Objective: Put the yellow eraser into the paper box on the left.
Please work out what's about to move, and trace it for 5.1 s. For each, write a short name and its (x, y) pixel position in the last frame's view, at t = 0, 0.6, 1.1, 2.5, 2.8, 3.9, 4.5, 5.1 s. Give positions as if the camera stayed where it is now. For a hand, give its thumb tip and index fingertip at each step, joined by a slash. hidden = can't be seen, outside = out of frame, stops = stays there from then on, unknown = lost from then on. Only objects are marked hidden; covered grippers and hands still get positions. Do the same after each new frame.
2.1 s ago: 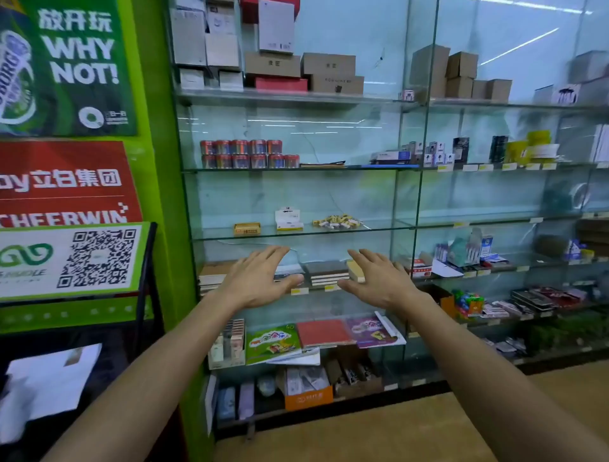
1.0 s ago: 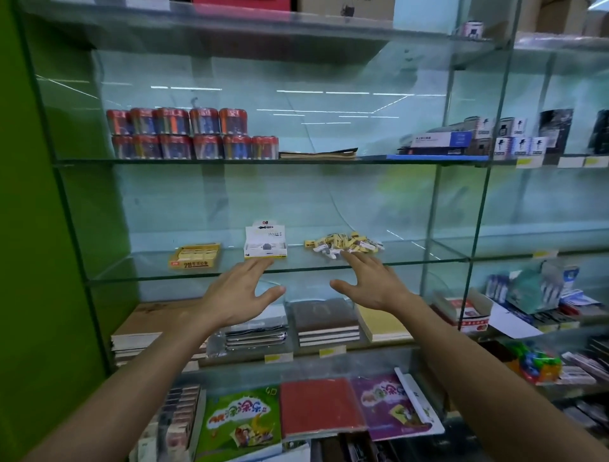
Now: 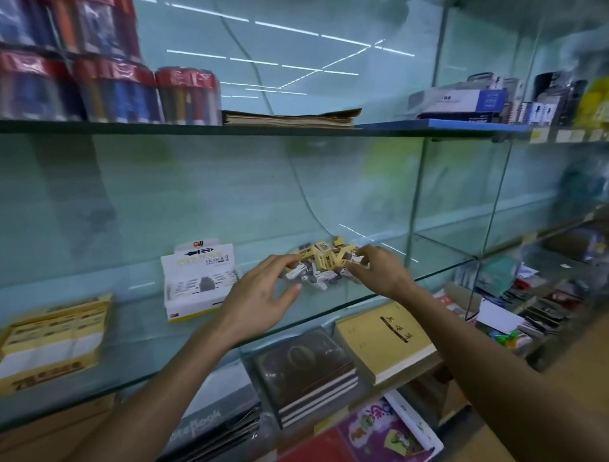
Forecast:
yellow 2B eraser: hidden (323, 245) (291, 225) (57, 317) (14, 349) hidden (12, 353) (12, 353)
yellow 2B eraser: (276, 264) (276, 264) (276, 264) (276, 264) (276, 264) (276, 264) (273, 264) (229, 251)
left hand: (299, 284)/(301, 256) (300, 252)/(299, 234) (264, 239)/(266, 221) (60, 322)/(60, 308) (12, 351)/(20, 335) (155, 274)/(163, 270) (235, 262)/(242, 258) (219, 247)/(220, 243)
right hand: (347, 264)/(356, 257) (329, 249)/(333, 248) (294, 228)/(288, 219) (133, 264)/(126, 261) (106, 274)/(100, 271) (199, 256)/(194, 254) (279, 257)/(273, 251) (232, 253)/(232, 247)

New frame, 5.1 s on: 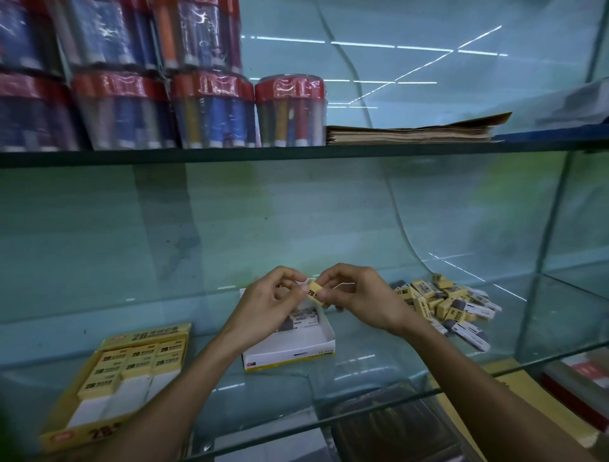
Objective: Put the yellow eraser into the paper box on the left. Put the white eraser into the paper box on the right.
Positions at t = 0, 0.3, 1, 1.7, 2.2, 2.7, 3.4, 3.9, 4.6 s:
yellow 2B eraser: (315, 291) (296, 283) (254, 296) (128, 377) (132, 380) stops
white and grey eraser: hidden hidden hidden hidden hidden hidden (368, 291) (300, 284) (274, 299)
left hand: (305, 286)/(306, 281) (286, 279)/(291, 281) (221, 273)/(224, 274) (64, 294)/(73, 290) (110, 287)/(119, 282) (273, 286)/(277, 286) (304, 290)/(309, 292) (288, 291)/(287, 284) (267, 288)/(268, 285)
right hand: (319, 295)/(318, 287) (318, 275)/(314, 276) (263, 304)/(258, 294) (133, 377)/(128, 375) (167, 351)/(165, 347) (324, 312)/(321, 312) (365, 295)/(364, 292) (309, 283)/(306, 274) (283, 287)/(278, 293)

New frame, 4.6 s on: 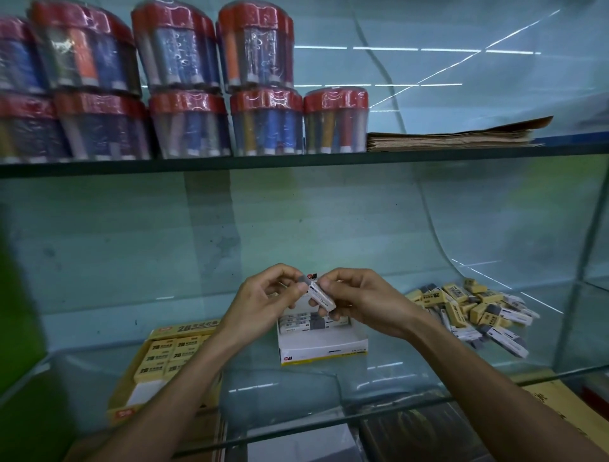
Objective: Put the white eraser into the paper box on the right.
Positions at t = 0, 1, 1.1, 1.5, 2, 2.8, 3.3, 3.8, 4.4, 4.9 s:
white and grey eraser: (319, 294) (325, 324) (325, 324) (330, 326) stops
yellow 2B eraser: hidden hidden hidden hidden (468, 306) (383, 289) (314, 291) (224, 342) (204, 361) (206, 363)
left hand: (305, 285)/(305, 282) (282, 279)/(287, 287) (280, 282)/(284, 289) (309, 293)/(313, 296) (397, 301)/(406, 303) (373, 286)/(373, 280) (306, 287)/(308, 284) (176, 270)/(186, 270) (146, 281)/(158, 282) (228, 282)/(236, 282)
right hand: (320, 285)/(315, 291) (335, 318)/(329, 317) (335, 318)/(330, 316) (357, 297)/(358, 301) (451, 307)/(464, 300) (389, 297)/(385, 270) (319, 301)/(314, 282) (225, 346)/(224, 335) (207, 368)/(205, 359) (273, 319)/(275, 322)

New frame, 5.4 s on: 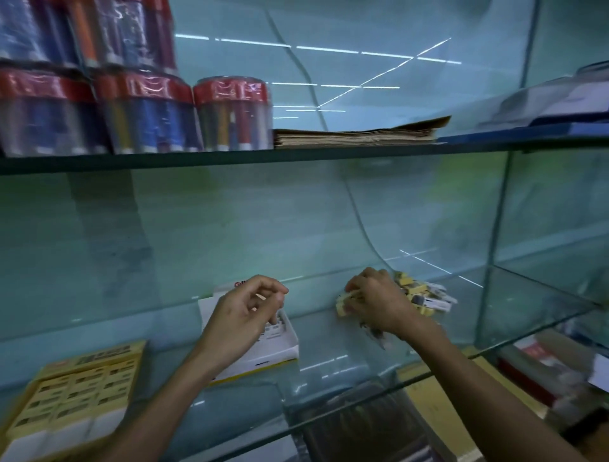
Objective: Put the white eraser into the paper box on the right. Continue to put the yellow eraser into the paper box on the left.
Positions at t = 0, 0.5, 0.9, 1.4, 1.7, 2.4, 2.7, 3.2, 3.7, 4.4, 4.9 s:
yellow 2B eraser: (344, 306) (323, 293) (277, 309) (236, 316) (180, 327) (27, 436) (17, 441) stops
yellow 2B eraser: hidden hidden hidden hidden hidden hidden hidden hidden hidden (345, 286) (300, 285)
left hand: (279, 296)/(285, 296) (282, 296)/(286, 293) (274, 320)/(272, 303) (237, 328)/(234, 305) (189, 335)/(194, 315) (30, 443)/(46, 410) (17, 448)/(39, 415) (83, 402)/(82, 394) (264, 334)/(265, 336) (310, 310)/(313, 305) (288, 287)/(289, 287)
right hand: (348, 301)/(347, 288) (323, 294)/(329, 289) (282, 319)/(290, 308) (250, 310)/(253, 304) (211, 318)/(212, 320) (132, 345)/(133, 346) (133, 345)/(135, 347) (167, 325)/(168, 326) (320, 293)/(320, 292) (353, 284)/(350, 278) (311, 292)/(309, 279)

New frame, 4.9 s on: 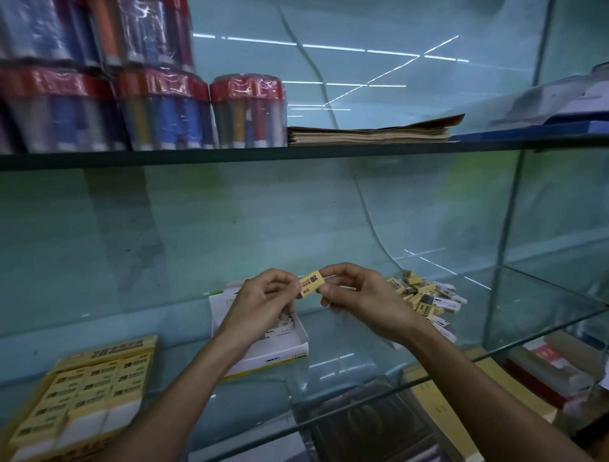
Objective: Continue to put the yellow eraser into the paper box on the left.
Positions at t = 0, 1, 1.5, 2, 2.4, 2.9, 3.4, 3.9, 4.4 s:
yellow 2B eraser: (310, 283) (245, 302) (159, 352) (79, 417) (77, 422) stops
yellow 2B eraser: (355, 298) (355, 298) (355, 298) (355, 298) (355, 298) (355, 298) (355, 298) (359, 295) (346, 286)
left hand: (299, 285)/(300, 284) (232, 311)/(235, 295) (114, 316)/(115, 301) outside outside/(16, 316) (196, 297)/(202, 294) (347, 292)/(345, 286) (345, 294)/(351, 291) (335, 283)/(339, 281)
right hand: (322, 290)/(319, 277) (255, 307)/(258, 289) (167, 356)/(166, 346) (83, 420)/(80, 408) (81, 416)/(89, 402) (261, 323)/(265, 328) (392, 285)/(390, 289) (390, 282)/(388, 285) (356, 294)/(352, 283)

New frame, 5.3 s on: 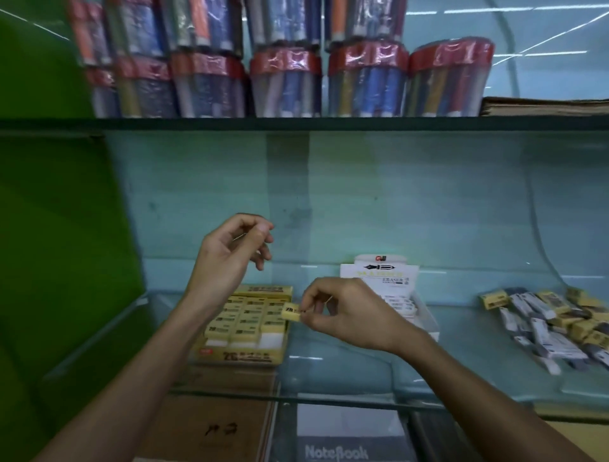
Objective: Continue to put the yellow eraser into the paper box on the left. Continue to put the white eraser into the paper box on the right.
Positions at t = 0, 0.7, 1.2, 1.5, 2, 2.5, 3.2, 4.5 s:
yellow 2B eraser: (293, 312) (270, 332) (271, 335) (271, 336) (272, 338) (272, 338) (272, 338) hidden
white and grey eraser: hidden hidden hidden hidden (536, 306) (479, 286) (396, 281) (391, 304)
left hand: (264, 226)/(270, 230) (226, 225)/(233, 230) (311, 237)/(318, 237) (403, 270)/(409, 269) (489, 309)/(495, 312) (474, 301)/(470, 285) (402, 290)/(398, 277) (409, 298)/(407, 300)
right hand: (303, 316)/(303, 310) (273, 332)/(273, 331) (376, 305)/(375, 309) (502, 302)/(503, 307) (539, 312)/(547, 299) (502, 280)/(495, 272) (416, 282)/(413, 278) (519, 280)/(513, 278)

